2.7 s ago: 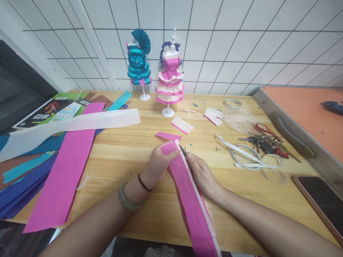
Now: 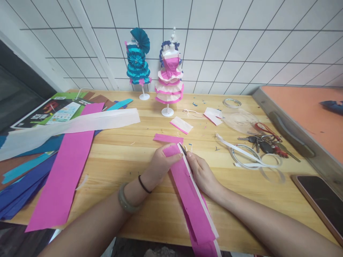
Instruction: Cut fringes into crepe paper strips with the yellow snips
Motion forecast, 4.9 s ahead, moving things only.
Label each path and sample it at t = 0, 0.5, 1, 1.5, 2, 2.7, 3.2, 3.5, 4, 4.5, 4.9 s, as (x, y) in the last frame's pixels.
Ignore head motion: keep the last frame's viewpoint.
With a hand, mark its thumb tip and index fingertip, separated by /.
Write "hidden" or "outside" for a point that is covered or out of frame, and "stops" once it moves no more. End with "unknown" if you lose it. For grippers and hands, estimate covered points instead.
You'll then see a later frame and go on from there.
pink crepe strip with white edge: (193, 201) (193, 201) (194, 201) (194, 201) (193, 201) (186, 208) (184, 203) (187, 200) (187, 189) stops
yellow and black snips: (184, 151) (185, 152) (185, 152) (185, 152) (185, 152) (192, 160) (218, 130) (209, 139) stops
narrow pink paper offcut: (168, 138) (168, 138) (168, 138) (168, 138) (168, 138) (168, 138) (198, 122) (194, 128) stops
left hand: (184, 155)/(183, 151) (184, 155)/(182, 148) (185, 155)/(183, 148) (185, 156)/(182, 148) (185, 156)/(183, 148) (173, 148)/(170, 146) (167, 141)/(163, 129) (160, 135)/(155, 124) (153, 131)/(148, 119) (147, 128)/(142, 117) (141, 126)/(136, 117)
right hand: (188, 152)/(182, 163) (188, 152)/(183, 164) (188, 153)/(183, 164) (188, 152)/(184, 164) (188, 152)/(186, 164) (193, 145)/(182, 159) (214, 127)/(211, 135) (209, 138)/(211, 141) (159, 143)/(169, 154) (156, 149)/(169, 160) (174, 149)/(177, 137)

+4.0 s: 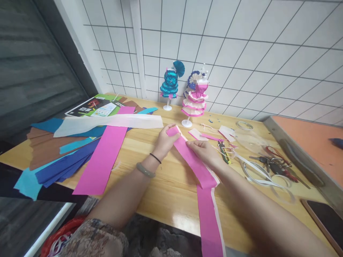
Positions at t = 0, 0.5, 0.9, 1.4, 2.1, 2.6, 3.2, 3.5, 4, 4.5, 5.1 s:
pink crepe strip with white edge: (206, 184) (205, 181) (202, 187) (194, 191) (195, 170) (194, 168) (197, 172) (203, 181) (201, 181) (220, 110) (241, 97)
left hand: (180, 134)/(176, 125) (175, 131)/(170, 122) (170, 129)/(165, 122) (160, 125)/(155, 120) (155, 123)/(152, 120) (153, 123)/(150, 119) (160, 120)/(158, 116) (190, 130)/(175, 110) (222, 123)/(214, 94) (216, 139)/(216, 114) (215, 136)/(219, 116)
right hand: (186, 143)/(193, 154) (185, 147)/(192, 158) (197, 151)/(197, 143) (196, 200)/(196, 197) (242, 206)/(236, 196) (247, 209)/(240, 207) (254, 189)/(244, 198) (219, 146)/(208, 152) (222, 97)/(217, 110) (339, 14)/(324, 38) unknown

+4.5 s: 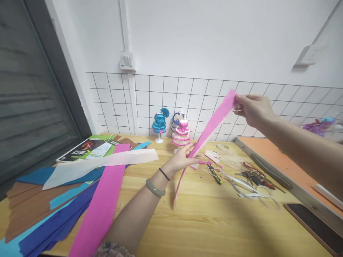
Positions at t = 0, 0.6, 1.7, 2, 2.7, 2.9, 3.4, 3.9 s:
pink crepe strip with white edge: (201, 141) (209, 134) (207, 177) (199, 183) (196, 187) (198, 187) stops
left hand: (203, 163)/(199, 144) (202, 160)/(201, 145) (172, 178)/(175, 171) (162, 176)/(165, 170) (166, 169)/(165, 162) (184, 180)/(182, 178) (190, 190)/(185, 189) (191, 192)/(185, 190)
right hand: (235, 97)/(235, 104) (242, 73)/(243, 83) (262, 186)/(260, 187) (253, 197)/(254, 198) (256, 206)/(254, 201) (230, 213)/(224, 203) (229, 222)/(220, 205) (257, 226)/(248, 214)

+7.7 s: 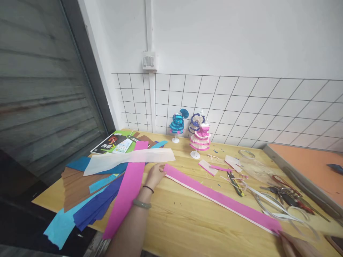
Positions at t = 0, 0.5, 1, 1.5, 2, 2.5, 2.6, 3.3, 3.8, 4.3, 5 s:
pink crepe strip with white edge: (214, 196) (216, 196) (213, 193) (197, 180) (194, 179) (201, 180) (204, 183) (203, 184) (190, 200) (173, 200) (174, 202)
left hand: (166, 174)/(166, 166) (166, 174)/(166, 167) (164, 168)/(165, 162) (159, 160)/(157, 154) (156, 158)/(154, 153) (154, 158)/(152, 155) (154, 158)/(152, 155) (154, 158)/(151, 155) (146, 156)/(142, 152) (141, 156)/(141, 154) (143, 156)/(143, 153)

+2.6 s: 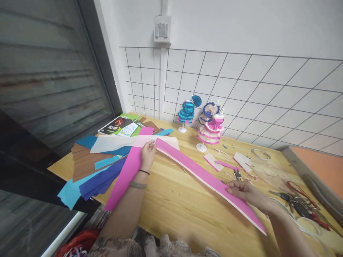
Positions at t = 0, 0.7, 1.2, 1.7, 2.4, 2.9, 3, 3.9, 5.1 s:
pink crepe strip with white edge: (206, 178) (205, 178) (189, 191) (172, 188) (173, 189) (173, 190) (173, 191) (181, 200) (152, 171)
left hand: (157, 145)/(155, 142) (157, 146)/(154, 142) (149, 142)/(145, 138) (144, 142)/(144, 139) (146, 142)/(146, 139) (145, 142)/(145, 139) (144, 141)/(146, 139) (163, 139)/(170, 136) (143, 199)/(154, 197)
right hand: (228, 191)/(228, 195) (243, 198)/(235, 196) (223, 217)/(219, 220) (172, 177)/(170, 166) (198, 198)/(195, 180) (212, 183)/(215, 174) (202, 190)/(200, 180) (180, 175)/(179, 165) (160, 130)/(162, 131)

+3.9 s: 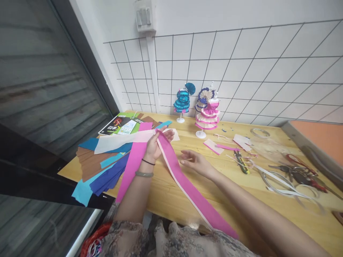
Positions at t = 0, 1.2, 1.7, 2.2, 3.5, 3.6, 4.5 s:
pink crepe strip with white edge: (185, 184) (155, 163) (130, 158) (128, 158) (129, 158) (129, 159) (128, 161)
cream crepe paper strip: (134, 138) (134, 138) (134, 138) (134, 138) hidden hidden (160, 151)
left hand: (161, 131)/(167, 127) (149, 187)/(159, 185) (109, 191)/(118, 192) (111, 182)/(118, 186) (121, 189)/(119, 186) stops
right hand: (181, 162)/(180, 153) (158, 123)/(160, 123) unknown

